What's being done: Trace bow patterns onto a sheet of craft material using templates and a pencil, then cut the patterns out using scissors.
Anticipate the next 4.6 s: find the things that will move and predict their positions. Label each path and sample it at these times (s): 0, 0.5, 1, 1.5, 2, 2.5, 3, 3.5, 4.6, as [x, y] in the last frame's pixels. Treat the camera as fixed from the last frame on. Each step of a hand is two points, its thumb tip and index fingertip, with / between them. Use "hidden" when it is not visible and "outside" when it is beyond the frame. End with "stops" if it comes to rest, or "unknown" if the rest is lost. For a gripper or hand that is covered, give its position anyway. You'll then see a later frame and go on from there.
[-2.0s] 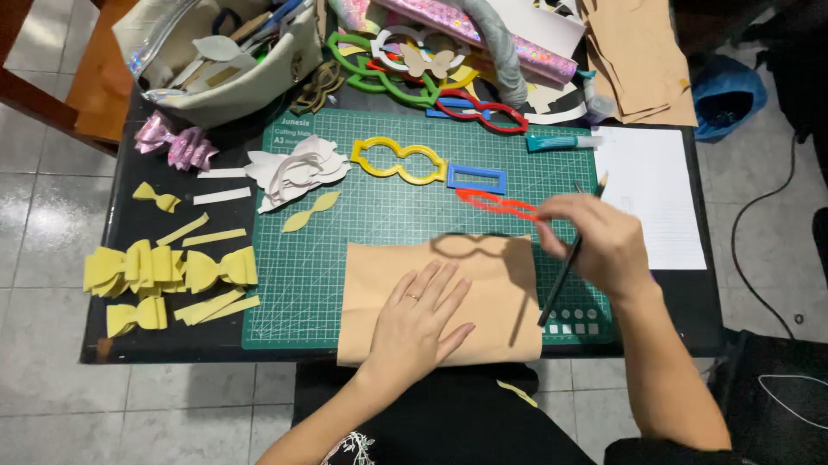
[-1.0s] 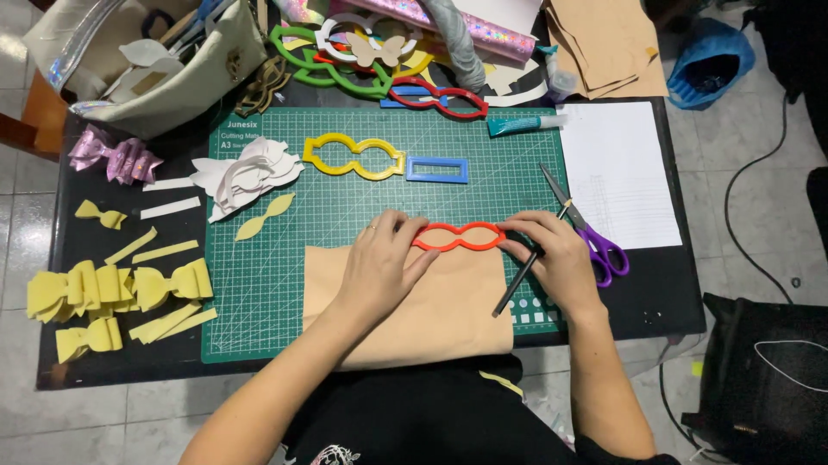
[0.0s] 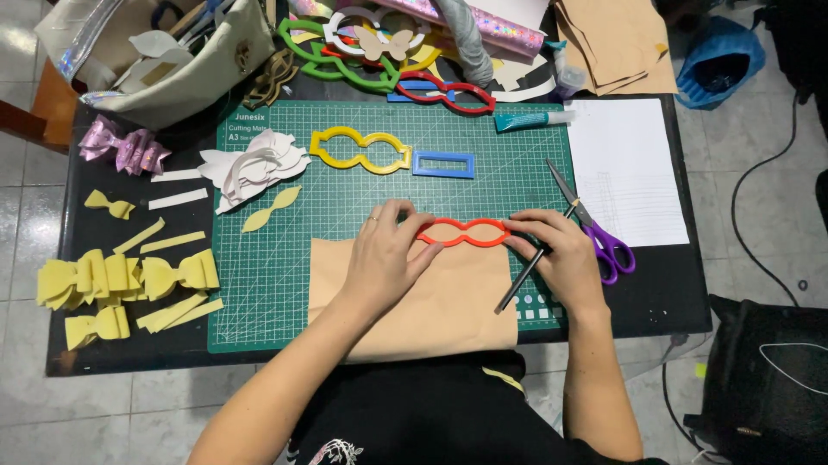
black pencil: [537, 256] [535, 254] [535, 254] [540, 217] [505, 233] [500, 235] [503, 219] [535, 193] [501, 223]
left hand: [440, 247]/[430, 222] [438, 245]/[426, 227] [441, 248]/[448, 221] [447, 250]/[453, 221] [443, 248]/[452, 222] [439, 247]/[452, 223] [444, 248]/[454, 222] [447, 249]/[455, 221] [441, 251]/[448, 223]
right hand: [506, 238]/[504, 227] [505, 237]/[504, 230] [506, 237]/[506, 230] [478, 223]/[489, 211] [446, 231]/[466, 228] [442, 232]/[458, 231] [452, 228]/[469, 225] [478, 218]/[495, 214] [448, 228]/[465, 225]

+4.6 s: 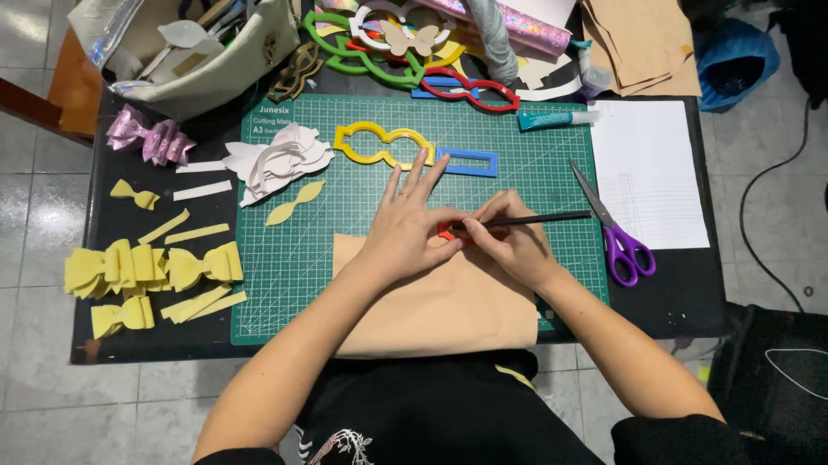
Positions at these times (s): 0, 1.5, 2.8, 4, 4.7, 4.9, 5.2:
red-orange bow template: [468, 232] [487, 231] [486, 231] [485, 231] [485, 229] [526, 214] [549, 229]
black pencil: [523, 220] [588, 229] [573, 227] [551, 251] [553, 256] [594, 261] [605, 286]
left hand: [461, 247]/[468, 218] [466, 245]/[476, 219] [465, 245]/[475, 218] [466, 244]/[473, 217] [415, 318]/[416, 291] stops
right hand: [468, 223]/[485, 221] [530, 215]/[550, 222] [511, 227]/[530, 227] [528, 237]/[531, 220] [528, 233]/[528, 223] [564, 233]/[571, 219] [586, 255]/[595, 245]

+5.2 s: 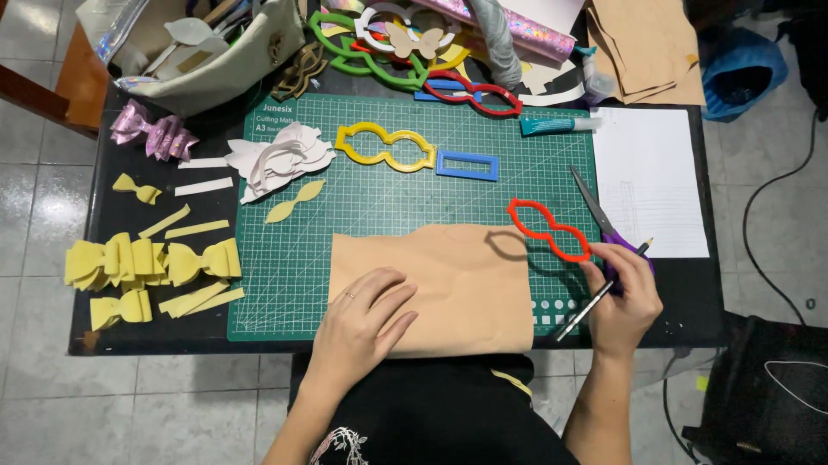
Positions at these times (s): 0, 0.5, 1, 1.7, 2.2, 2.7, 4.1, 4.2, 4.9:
red-orange bow template: [550, 231] [550, 216] [545, 213] [545, 213] [545, 213] [545, 211] [484, 229] stops
black pencil: [604, 289] [593, 279] [571, 304] [541, 309] [530, 287] [580, 267] [561, 251] stops
left hand: [414, 311]/[411, 288] [415, 309]/[411, 289] [417, 288]/[411, 282] [438, 243]/[412, 233] [432, 225]/[411, 224] [437, 217]/[415, 199] [461, 244]/[455, 215] stops
right hand: [586, 257]/[595, 248] [581, 249]/[590, 243] [541, 274]/[541, 262] [503, 288]/[507, 280] [500, 267]/[503, 258] [545, 245]/[556, 230] [525, 238]/[531, 223] stops

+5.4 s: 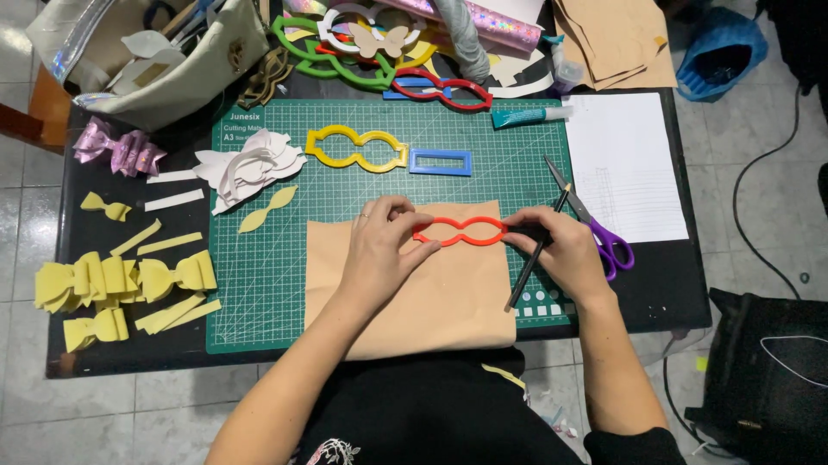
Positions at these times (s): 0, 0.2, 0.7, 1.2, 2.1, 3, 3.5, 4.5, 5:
red-orange bow template: [461, 231] [460, 231] [459, 232] [460, 231] [457, 231] [447, 233] [443, 236] [451, 234] [457, 232]
black pencil: [540, 247] [539, 246] [538, 247] [538, 246] [536, 246] [509, 212] [492, 225] [504, 194] [520, 184]
right hand: [503, 236]/[506, 223] [503, 237]/[507, 223] [502, 237]/[505, 225] [503, 236]/[503, 226] [503, 238]/[503, 226] [448, 223]/[467, 216] [435, 230]/[451, 226] [453, 228]/[467, 219] [468, 216]/[480, 210]

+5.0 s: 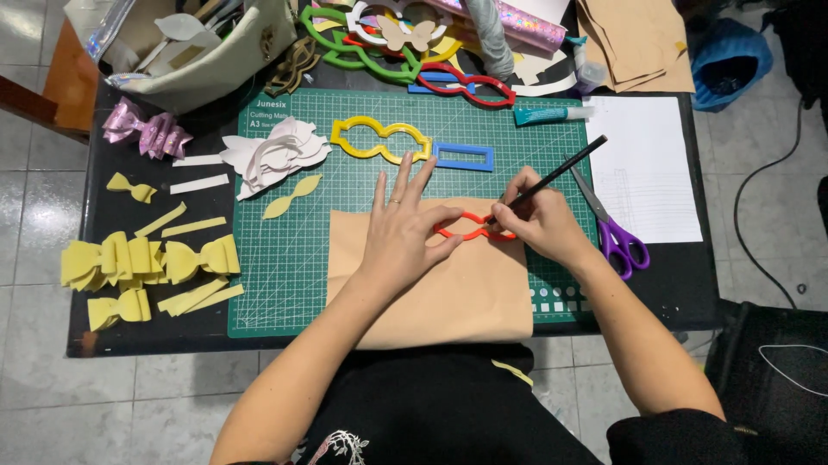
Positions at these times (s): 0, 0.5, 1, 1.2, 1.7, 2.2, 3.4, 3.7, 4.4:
black pencil: [545, 181] [548, 191] [520, 215] [518, 218] [539, 241] [554, 235] [590, 224] [567, 226] [589, 190]
right hand: [490, 211]/[503, 206] [485, 209]/[501, 207] [460, 222]/[476, 217] [458, 224]/[473, 219] [483, 224]/[498, 228] [492, 226]/[508, 230] [526, 218]/[541, 224] [501, 225]/[518, 226] [534, 215]/[549, 210]

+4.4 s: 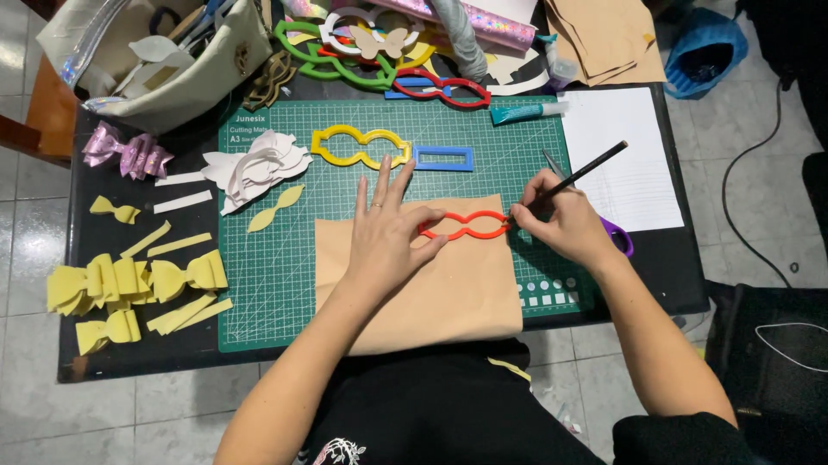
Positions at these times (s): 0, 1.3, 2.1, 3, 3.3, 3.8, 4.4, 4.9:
red-orange bow template: [464, 226] [468, 216] [477, 179] stops
black pencil: [567, 182] [528, 247] [445, 170] [460, 242] [459, 241] [458, 241] [461, 238] [464, 236]
yellow bow template: [361, 147] [361, 147] [358, 154] [385, 233] stops
left hand: [445, 240]/[443, 214] [412, 300]/[410, 286] [396, 317]/[396, 283] [399, 307]/[391, 282] [369, 262]/[338, 234] [375, 259]/[342, 222] stops
right hand: [516, 210]/[530, 204] [510, 227]/[515, 210] [413, 173]/[415, 133] [427, 244]/[429, 213] [427, 234]/[426, 210] [426, 234]/[424, 211] [425, 234]/[425, 208] [430, 231]/[430, 205]

